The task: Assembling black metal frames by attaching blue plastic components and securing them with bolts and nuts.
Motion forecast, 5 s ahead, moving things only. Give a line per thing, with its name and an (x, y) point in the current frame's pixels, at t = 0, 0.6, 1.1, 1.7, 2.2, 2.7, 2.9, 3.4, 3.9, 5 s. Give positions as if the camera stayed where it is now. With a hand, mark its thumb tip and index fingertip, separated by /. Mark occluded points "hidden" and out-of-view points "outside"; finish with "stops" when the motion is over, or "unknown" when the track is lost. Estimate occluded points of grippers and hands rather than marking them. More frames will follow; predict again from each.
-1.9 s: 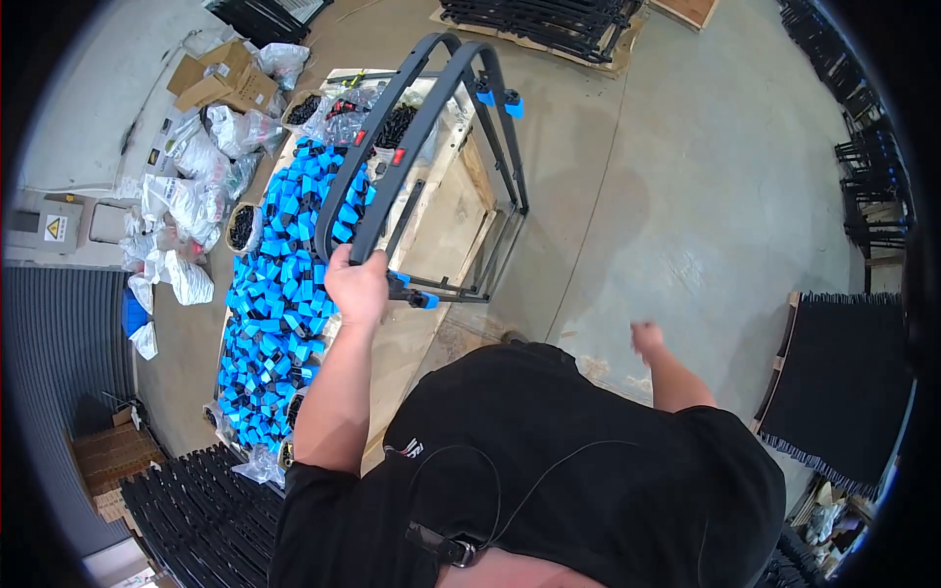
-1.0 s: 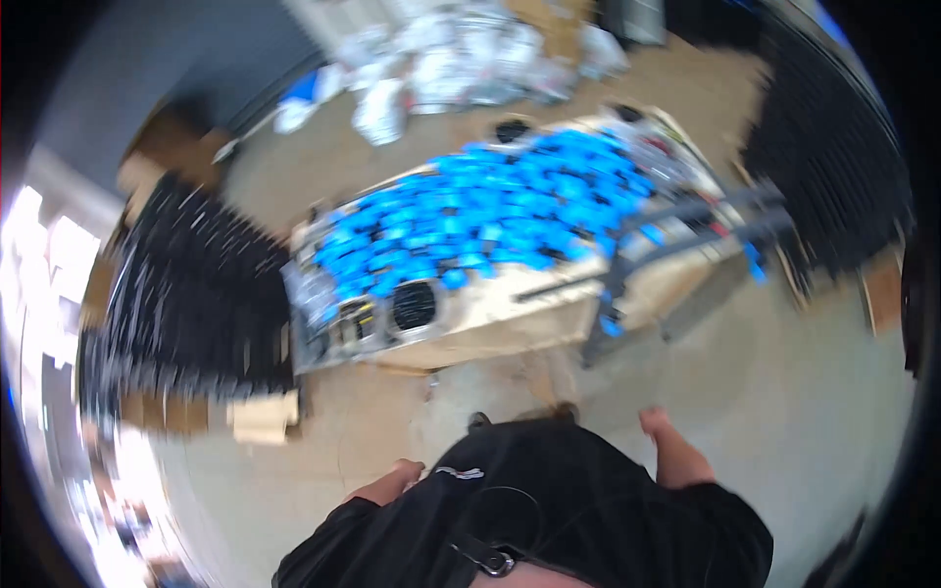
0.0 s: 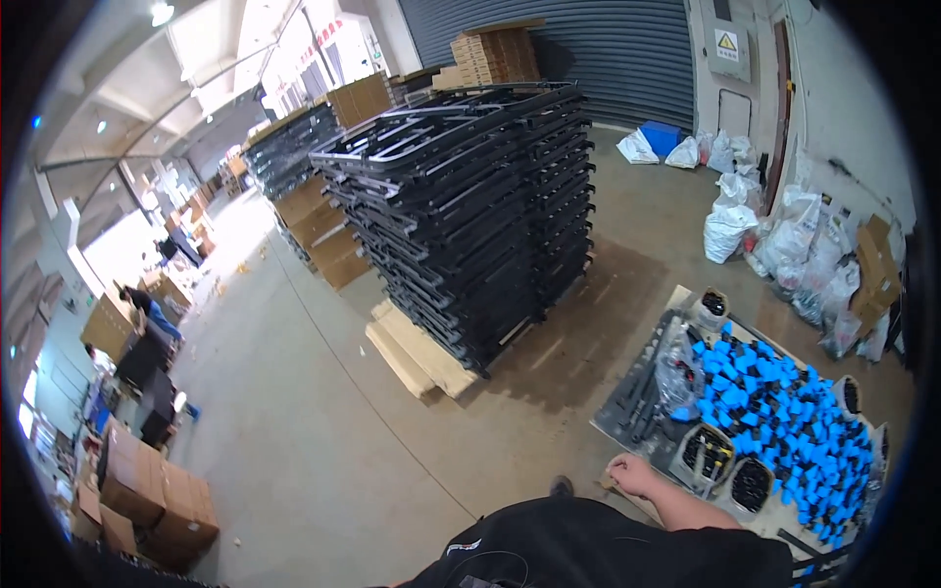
black metal frame: (419, 129) (419, 129) (419, 129) (417, 153) (366, 122) (309, 172) (322, 212) (439, 395) (552, 539) (658, 546)
left hand: (445, 540)/(443, 535) (393, 437)/(399, 440) (366, 158)/(360, 156) (375, 156)/(370, 163) (353, 170)/(363, 172) (327, 232)/(332, 240) (352, 296)/(358, 305) (356, 411)/(363, 417) (417, 411)/(421, 416) (590, 496)/(594, 480)
right hand: (608, 471)/(608, 473) (477, 339)/(478, 341) (509, 211)/(508, 213) (489, 98)/(487, 110) (324, 57)/(330, 55) (255, 113)/(261, 111) (291, 150)/(298, 148) (403, 385)/(411, 369) (508, 505)/(524, 497) outside

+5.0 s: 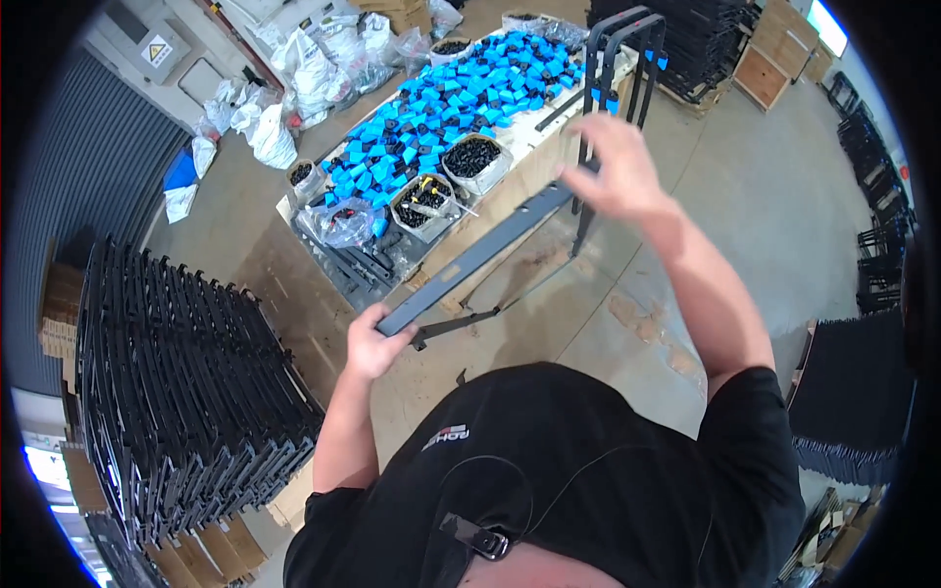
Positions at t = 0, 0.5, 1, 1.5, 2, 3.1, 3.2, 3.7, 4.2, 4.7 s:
black metal frame: (482, 256) (469, 239) (458, 201) (433, 175) (440, 164) (432, 175) stops
handful of black bolts and nuts: hidden hidden hidden hidden hidden hidden hidden (490, 156) (503, 169) (535, 189)
left hand: (413, 331)/(397, 326) (369, 310)/(370, 318) (349, 259)/(357, 276) (327, 241)/(338, 247) (377, 166)/(365, 177) (385, 166)/(376, 182) (385, 165)/(376, 182) (382, 161)/(375, 178) (406, 188)/(404, 187) (432, 215)/(423, 218)
right hand: (559, 177)/(565, 143) (542, 127)/(548, 141) (524, 99)/(526, 111) (488, 97)/(492, 110) (502, 172)/(495, 163) (480, 168)/(478, 163) (477, 172)/(466, 158) (474, 145)/(476, 152) (493, 160)/(499, 170) (526, 180)/(528, 185)

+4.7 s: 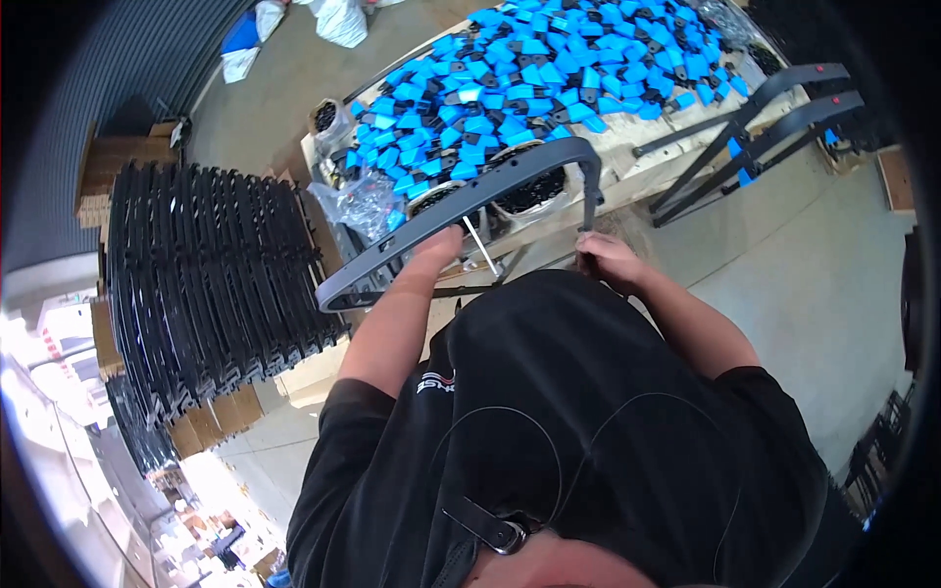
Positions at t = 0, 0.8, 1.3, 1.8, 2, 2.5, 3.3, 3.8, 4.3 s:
blue and black plastic part: hidden hidden hidden hidden hidden hidden (439, 123) (566, 251) (597, 245)
handful of black bolts and nuts: (587, 259) (651, 273) (624, 280) (543, 266) (571, 280) (630, 268) (697, 277) (631, 227) (625, 220)
left hand: (458, 227)/(449, 220) (454, 218)/(447, 209) (445, 219)/(444, 213) (529, 273)/(530, 245) (497, 263)/(495, 244) (498, 172)/(497, 165) (452, 108)/(443, 116) (570, 225)/(574, 235) (608, 242)/(603, 234)
right hand: (580, 241)/(580, 248) (644, 253)/(646, 260) (619, 259)/(620, 266) (539, 236)/(533, 251) (563, 263)/(560, 276) (630, 241)/(618, 256) (697, 257)/(696, 271) (621, 206)/(619, 215) (615, 200)/(611, 209)

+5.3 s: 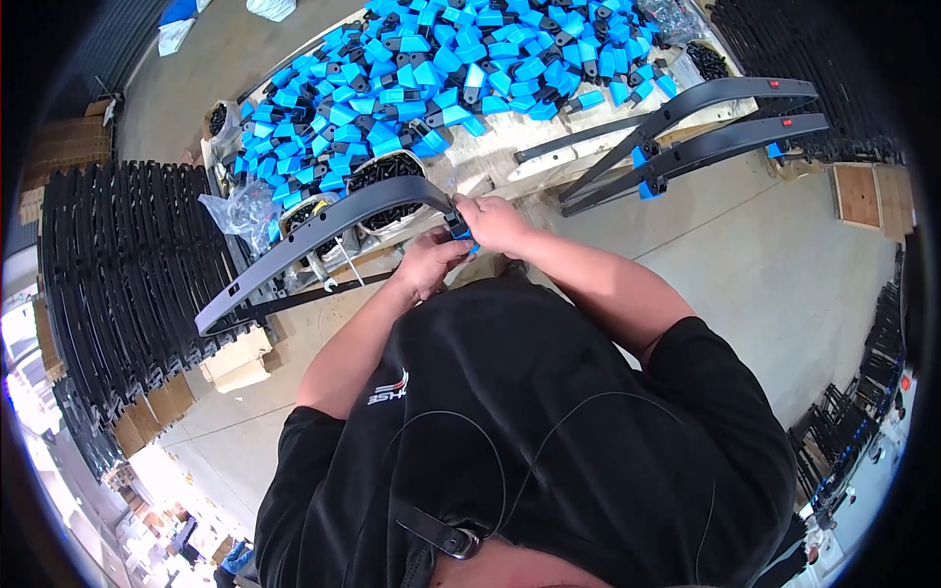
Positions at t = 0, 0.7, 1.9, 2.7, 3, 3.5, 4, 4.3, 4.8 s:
blue and black plastic part: (465, 238) (470, 239) (462, 225) (462, 225) (457, 220) stops
small black nut: hidden hidden hidden (447, 241) (445, 228) stops
left hand: (468, 243)/(471, 233) (465, 237)/(471, 233) (475, 262)/(473, 250) (452, 249)/(448, 236) (438, 223)/(448, 232) (438, 216)/(445, 229) (438, 215)/(442, 235) (439, 217)/(441, 238) (441, 218)/(432, 239)
right hand: (458, 200)/(462, 217) (468, 186)/(469, 215) (470, 218)/(455, 230) (458, 233)/(455, 251) (462, 223)/(476, 220) (460, 225)/(469, 218) stops

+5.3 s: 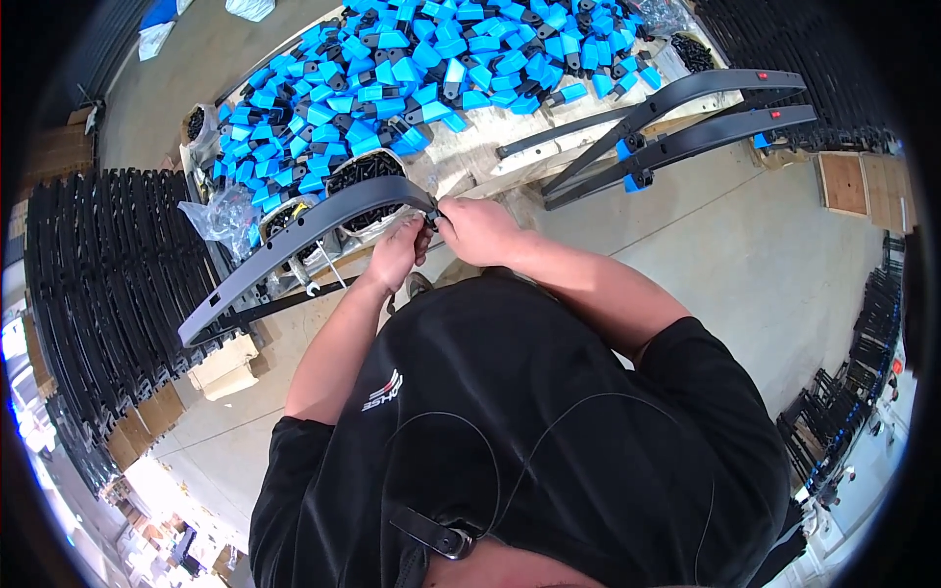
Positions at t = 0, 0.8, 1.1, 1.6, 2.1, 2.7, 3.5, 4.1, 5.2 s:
left hand: (419, 214)/(427, 232) (420, 215)/(423, 234) (413, 214)/(422, 231) (423, 221)/(426, 224) (417, 215)/(424, 230) (422, 221)/(424, 224) (418, 217)/(425, 237) (405, 226)/(417, 235) (322, 314)/(323, 313)
right hand: (442, 224)/(451, 219) (442, 223)/(451, 218) (442, 223)/(452, 218) (441, 223)/(451, 218) (441, 224)/(449, 219) (441, 224)/(449, 219) (441, 224)/(449, 219) (447, 187)/(458, 185) (428, 251)/(398, 272)

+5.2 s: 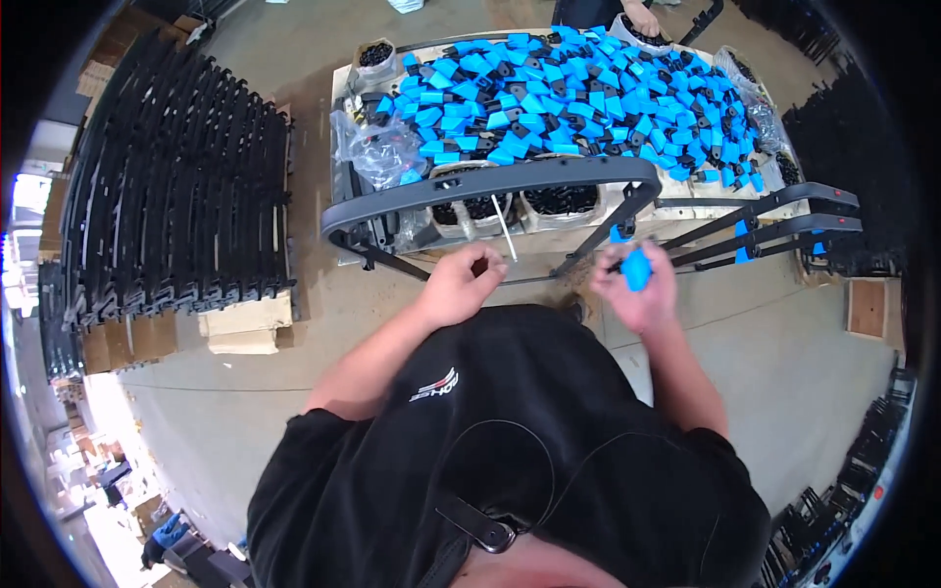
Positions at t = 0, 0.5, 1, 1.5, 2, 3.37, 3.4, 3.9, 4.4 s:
blue and black plastic part: (635, 268) (448, 298) (394, 297) (393, 299) (390, 293) (390, 273) (389, 273) (374, 267) (374, 267)
black bolt: (481, 266) (418, 302) (368, 298) (360, 286) (365, 269) (376, 267) (374, 267) hidden hidden
left hand: (502, 272)/(495, 273) (422, 311)/(427, 290) (375, 301)/(373, 288) (354, 279)/(357, 280) (357, 268)/(360, 269) (372, 277)/(374, 268) (374, 281)/(374, 268) (382, 303)/(382, 285) (383, 301)/(384, 287)
right hand: (649, 241)/(616, 251) (452, 277)/(421, 287) (388, 279)/(369, 286) (379, 298)/(388, 299) (380, 304)/(392, 292) (381, 284)/(386, 274) (381, 284)/(386, 274) (401, 261)/(389, 275) (398, 292)/(393, 295)

